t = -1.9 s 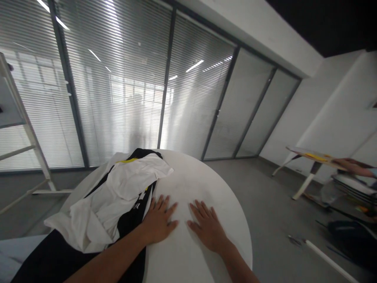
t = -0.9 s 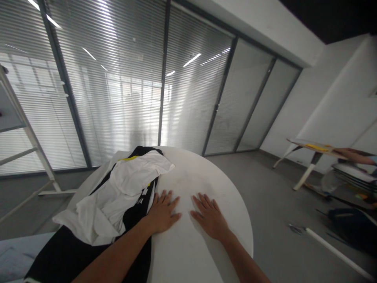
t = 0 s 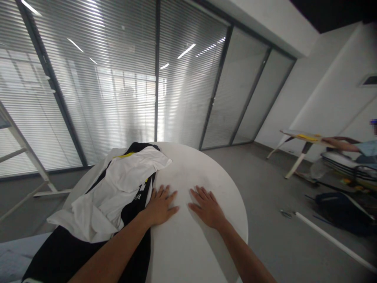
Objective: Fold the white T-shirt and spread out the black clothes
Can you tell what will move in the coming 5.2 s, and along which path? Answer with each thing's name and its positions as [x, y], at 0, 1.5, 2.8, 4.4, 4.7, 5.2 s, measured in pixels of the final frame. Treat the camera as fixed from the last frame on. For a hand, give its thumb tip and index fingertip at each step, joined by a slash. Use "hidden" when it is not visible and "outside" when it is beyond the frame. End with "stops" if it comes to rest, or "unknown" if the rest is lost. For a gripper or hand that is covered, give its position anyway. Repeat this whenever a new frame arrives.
white T-shirt: [112, 191] [112, 191] [121, 184] [163, 194] [162, 197] [157, 214]
right hand: [191, 205]/[191, 190] [191, 205]/[191, 192] [192, 206]/[192, 193] [221, 193]/[216, 194] [205, 205]/[205, 201] [207, 213]/[213, 222]

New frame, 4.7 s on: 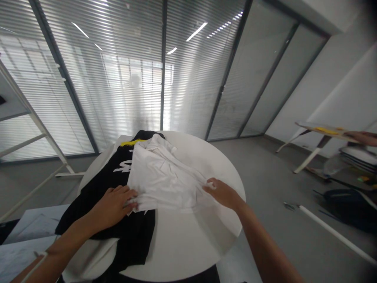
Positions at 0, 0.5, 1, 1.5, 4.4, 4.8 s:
white T-shirt: [166, 178] [161, 191] [153, 204] [156, 201] [162, 200] [162, 200]
left hand: [136, 202]/[137, 198] [123, 199]/[121, 207] [144, 154]/[147, 155] [146, 155]/[147, 148] unknown
right hand: [205, 187]/[206, 184] [207, 193]/[212, 201] [166, 162]/[165, 158] [168, 160]/[167, 154] [202, 157]/[205, 158] [195, 159]/[194, 157]

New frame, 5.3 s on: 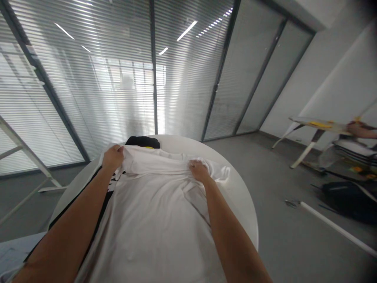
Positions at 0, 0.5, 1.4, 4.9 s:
left hand: [122, 148]/[121, 150] [140, 152]/[143, 148] [151, 152]/[149, 151] unknown
right hand: [190, 165]/[190, 162] [189, 168]/[188, 162] [190, 164]/[188, 164] [180, 167]/[179, 162]

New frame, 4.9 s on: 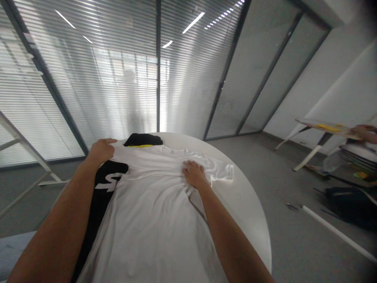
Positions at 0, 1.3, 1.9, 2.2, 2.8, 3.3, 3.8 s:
right hand: [185, 169]/[184, 163] [185, 169]/[184, 163] [185, 169]/[184, 163] [185, 169]/[184, 163] [185, 169]/[184, 163] [185, 169]/[183, 163] [192, 165]/[190, 159]

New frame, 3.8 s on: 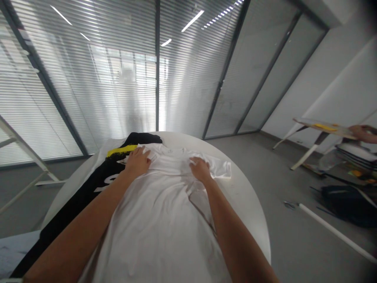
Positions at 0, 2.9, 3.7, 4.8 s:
white T-shirt: [160, 214] [168, 214] [167, 214] [162, 213]
left hand: [147, 159]/[149, 151] [153, 164]/[155, 157] stops
right hand: [192, 164]/[190, 159] [226, 158]/[228, 156] [224, 160]/[224, 158] [197, 166]/[194, 157]

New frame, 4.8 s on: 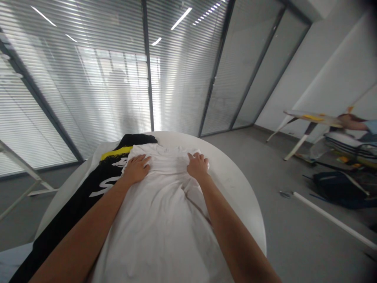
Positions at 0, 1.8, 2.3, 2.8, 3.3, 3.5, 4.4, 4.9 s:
left hand: [148, 165]/[150, 157] [149, 165]/[151, 157] [149, 165]/[151, 157] [149, 165]/[151, 157] [153, 155]/[156, 150] [155, 152]/[159, 147] [158, 159]/[160, 158] [154, 164]/[157, 154]
right hand: [192, 163]/[189, 155] [203, 162]/[202, 154] [201, 165]/[202, 157] unknown

